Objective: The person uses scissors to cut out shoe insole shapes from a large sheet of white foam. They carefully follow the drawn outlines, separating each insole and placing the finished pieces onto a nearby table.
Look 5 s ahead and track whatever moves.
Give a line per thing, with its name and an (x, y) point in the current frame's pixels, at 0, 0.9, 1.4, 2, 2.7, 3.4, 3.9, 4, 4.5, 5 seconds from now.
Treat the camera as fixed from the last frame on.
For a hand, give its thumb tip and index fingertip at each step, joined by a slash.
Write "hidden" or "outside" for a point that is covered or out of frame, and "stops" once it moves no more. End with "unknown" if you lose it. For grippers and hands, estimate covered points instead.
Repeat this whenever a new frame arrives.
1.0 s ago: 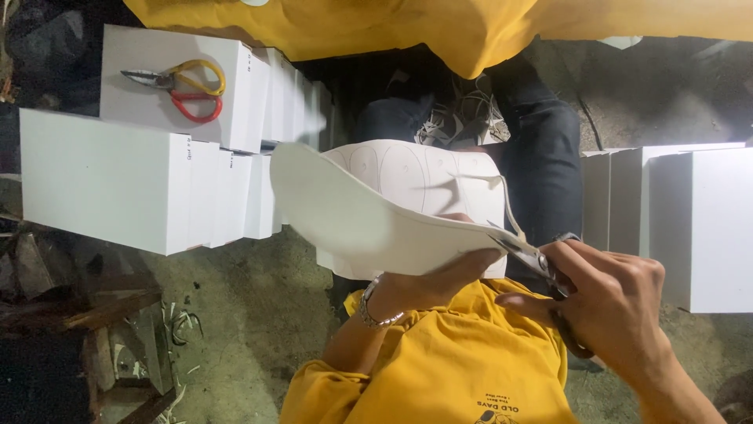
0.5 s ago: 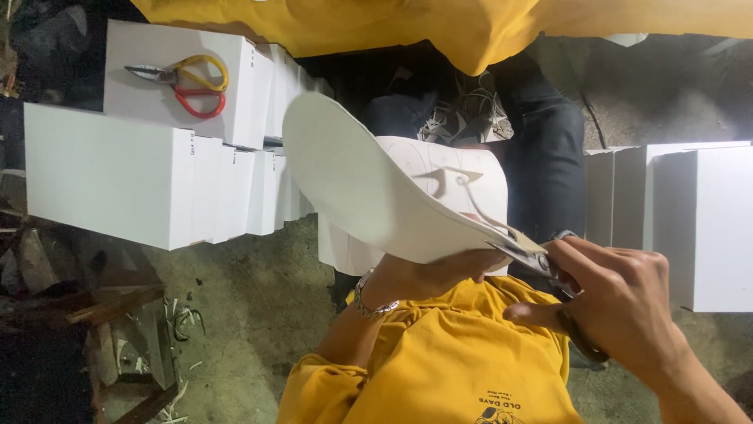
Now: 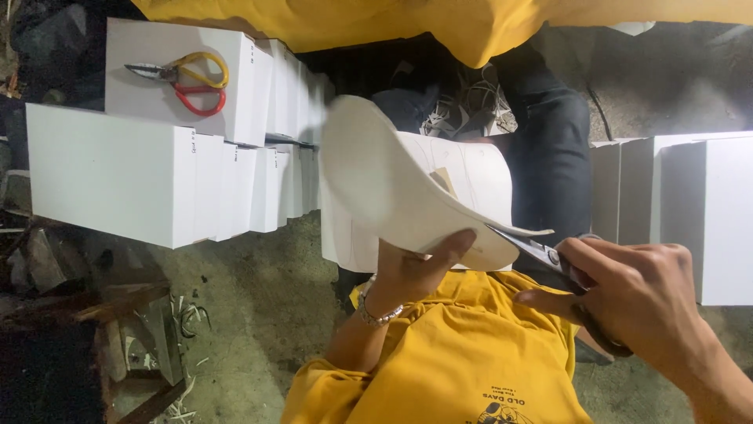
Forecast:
left hand: (472, 248)/(444, 191) (489, 253)/(467, 200) (447, 229)/(427, 245) (462, 239)/(402, 207) (476, 233)/(431, 189) (485, 242)/(464, 203) (484, 244)/(459, 189) (475, 241)/(439, 172) (480, 212)/(417, 169) (486, 215)/(432, 171)
right hand: (517, 301)/(580, 278) (507, 309)/(558, 258) (503, 304)/(568, 274) (493, 304)/(556, 283) (491, 300)/(551, 286) (491, 304)/(562, 284) (497, 304)/(574, 288) (496, 306)/(572, 286) (507, 297)/(565, 275) (499, 304)/(566, 276)

